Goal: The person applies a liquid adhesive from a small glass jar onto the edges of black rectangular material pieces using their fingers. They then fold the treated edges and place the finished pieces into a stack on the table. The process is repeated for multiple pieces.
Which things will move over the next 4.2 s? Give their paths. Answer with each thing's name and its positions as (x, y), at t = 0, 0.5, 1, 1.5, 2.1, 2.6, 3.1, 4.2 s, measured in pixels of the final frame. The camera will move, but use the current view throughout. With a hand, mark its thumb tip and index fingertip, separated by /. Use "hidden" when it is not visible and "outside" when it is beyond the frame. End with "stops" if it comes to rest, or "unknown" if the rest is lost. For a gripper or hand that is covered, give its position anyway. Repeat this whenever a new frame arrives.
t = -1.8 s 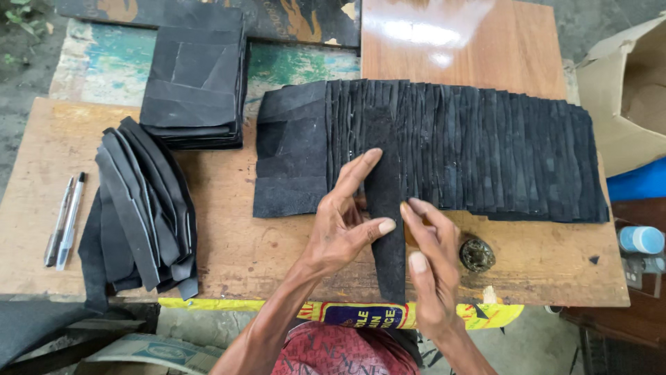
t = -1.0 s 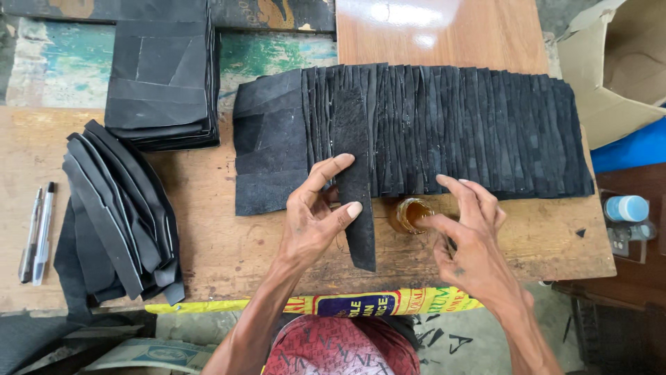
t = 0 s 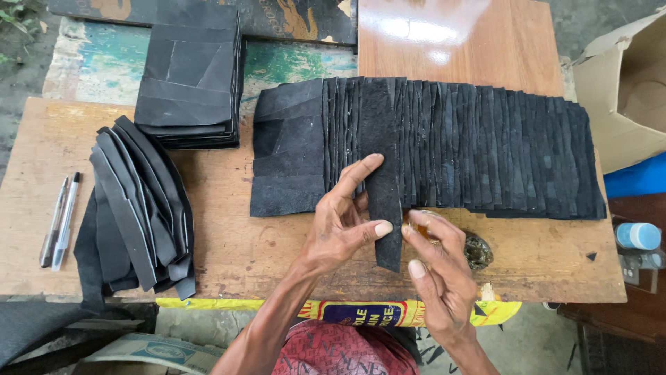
black tapered leather strip: (383, 179) (367, 167) (366, 163) (368, 163) (389, 180) (360, 159) (354, 153) (308, 140)
left hand: (392, 232)/(381, 160) (387, 224)/(362, 146) (383, 220)/(363, 145) (384, 220)/(363, 144) (397, 242)/(383, 158) (387, 210)/(351, 136) (384, 207)/(344, 134) (308, 164)/(300, 113)
right hand: (413, 263)/(408, 228) (402, 261)/(398, 223) (402, 256)/(396, 216) (408, 258)/(391, 231) (403, 231)/(408, 188) (414, 256)/(399, 221) (404, 276)/(398, 209) (463, 252)/(448, 223)

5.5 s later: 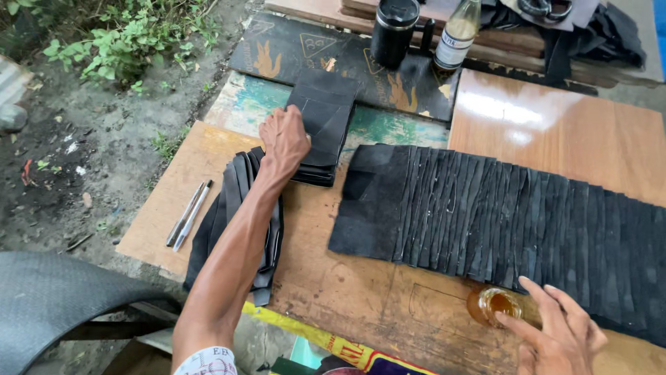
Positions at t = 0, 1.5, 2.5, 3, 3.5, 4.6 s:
black patchwork leather panel: (317, 117) (334, 127) (196, 47) (441, 282) (482, 322) (473, 312)
left hand: (302, 133)/(294, 120) (312, 128)/(323, 88) (191, 57)/(187, 57) (421, 287)/(424, 260) (451, 333)/(454, 313) (449, 315)/(446, 288)
right hand: (535, 350)/(506, 320) (530, 350)/(506, 320) (343, 201)/(323, 137) (478, 275)/(530, 238) (550, 298)/(565, 267) (545, 330)/(537, 289)

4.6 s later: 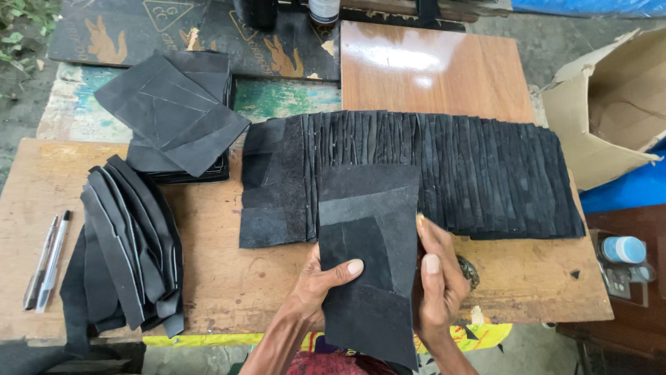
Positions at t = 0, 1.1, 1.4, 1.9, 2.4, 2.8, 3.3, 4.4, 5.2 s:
black patchwork leather panel: (368, 262) (368, 264) (370, 265) (338, 227) (350, 223) (343, 213) (332, 198) (338, 208) (385, 256)
left hand: (358, 267)/(354, 239) (358, 270)/(351, 231) (356, 285)/(362, 241) (324, 272)/(321, 218) (345, 256)/(339, 216) (343, 246)/(333, 205) (335, 233)/(323, 197) (338, 245)/(335, 207) (360, 292)/(375, 262)
right hand: (433, 257)/(425, 220) (433, 245)/(436, 196) (425, 220)/(424, 180) (442, 276)/(420, 256) (415, 268)/(410, 232) (412, 280)/(403, 245) (401, 285)/(399, 249) (414, 272)/(399, 232) (453, 228)/(460, 180)

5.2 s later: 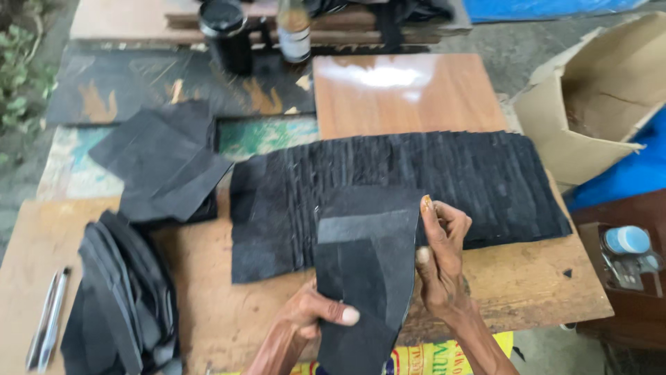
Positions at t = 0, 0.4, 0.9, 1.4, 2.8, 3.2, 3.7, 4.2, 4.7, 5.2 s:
black patchwork leather panel: (366, 279) (451, 62) (485, 79) (464, 79) stops
black tapered leather strip: hidden hidden hidden hidden (102, 215) (345, 246) (358, 254) (402, 284) (398, 279) (399, 276)
left hand: (348, 317)/(361, 285) (426, 107)/(423, 54) (473, 100)/(465, 93) (407, 90)/(398, 76) (91, 253)/(101, 232) (343, 259)/(342, 233) (357, 263)/(360, 224) (403, 296)/(404, 235) (400, 287)/(399, 226) (401, 282)/(401, 222)
right hand: (421, 246)/(423, 199) (574, 226)/(587, 198) (535, 264)/(557, 243) (461, 261)/(477, 228) (423, 288)/(392, 259) (432, 286)/(407, 268) (429, 286)/(403, 267) (430, 237)/(430, 205) (425, 252)/(422, 221) (437, 232)/(425, 214)

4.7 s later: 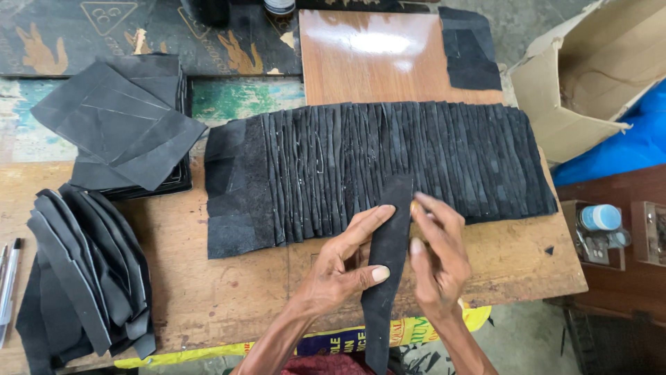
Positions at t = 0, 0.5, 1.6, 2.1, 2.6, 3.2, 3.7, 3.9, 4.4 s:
black tapered leather strip: (386, 269) (387, 266) (385, 255) (381, 224) (381, 210) (384, 205) (373, 190) (367, 187) (363, 184)
left hand: (387, 277)/(390, 212) (390, 273)/(392, 209) (392, 258)/(386, 190) (384, 227)/(380, 200) (386, 240)/(376, 185) (390, 237)/(379, 179) (389, 238)/(359, 161) (388, 235)/(346, 157) (385, 229)/(343, 155)
right hand: (416, 242)/(415, 209) (429, 221)/(419, 202) (420, 241)/(408, 230) (434, 257)/(416, 245) (424, 254)/(415, 234) (408, 256)/(406, 223) (415, 263)/(403, 239) (419, 271)/(404, 250) (418, 275)/(404, 261)

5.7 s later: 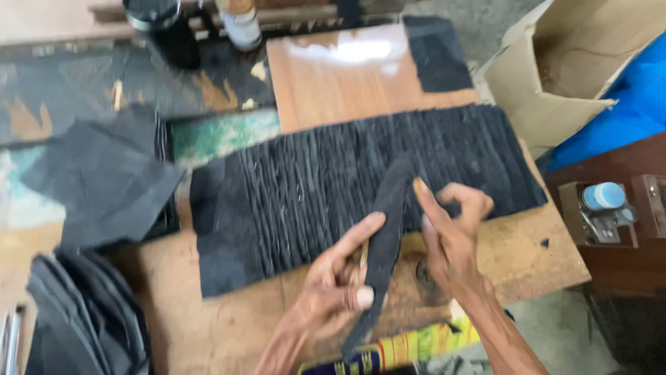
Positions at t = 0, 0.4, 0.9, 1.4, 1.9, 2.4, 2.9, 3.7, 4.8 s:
black tapered leather strip: (383, 250) (412, 196) (464, 46) (461, 58) (450, 52) stops
black patchwork leather panel: (102, 179) (102, 179) (102, 179) (102, 179) (102, 179) (102, 179) (106, 167) (220, 214) (347, 301)
left hand: (366, 300)/(378, 225) (403, 225)/(411, 165) (464, 60)/(460, 30) (458, 70)/(455, 41) (441, 101)/(442, 74) (288, 115)/(280, 90) (154, 222)/(142, 198) (104, 215)/(101, 199) (338, 292)/(336, 263)
right hand: (429, 229)/(420, 202) (519, 161)/(524, 126) (517, 185)/(545, 156) (507, 192)/(529, 165) (505, 196)/(525, 168) (407, 233)/(401, 213) (402, 257)/(378, 240) (413, 279)/(386, 270) (396, 236)/(396, 203)

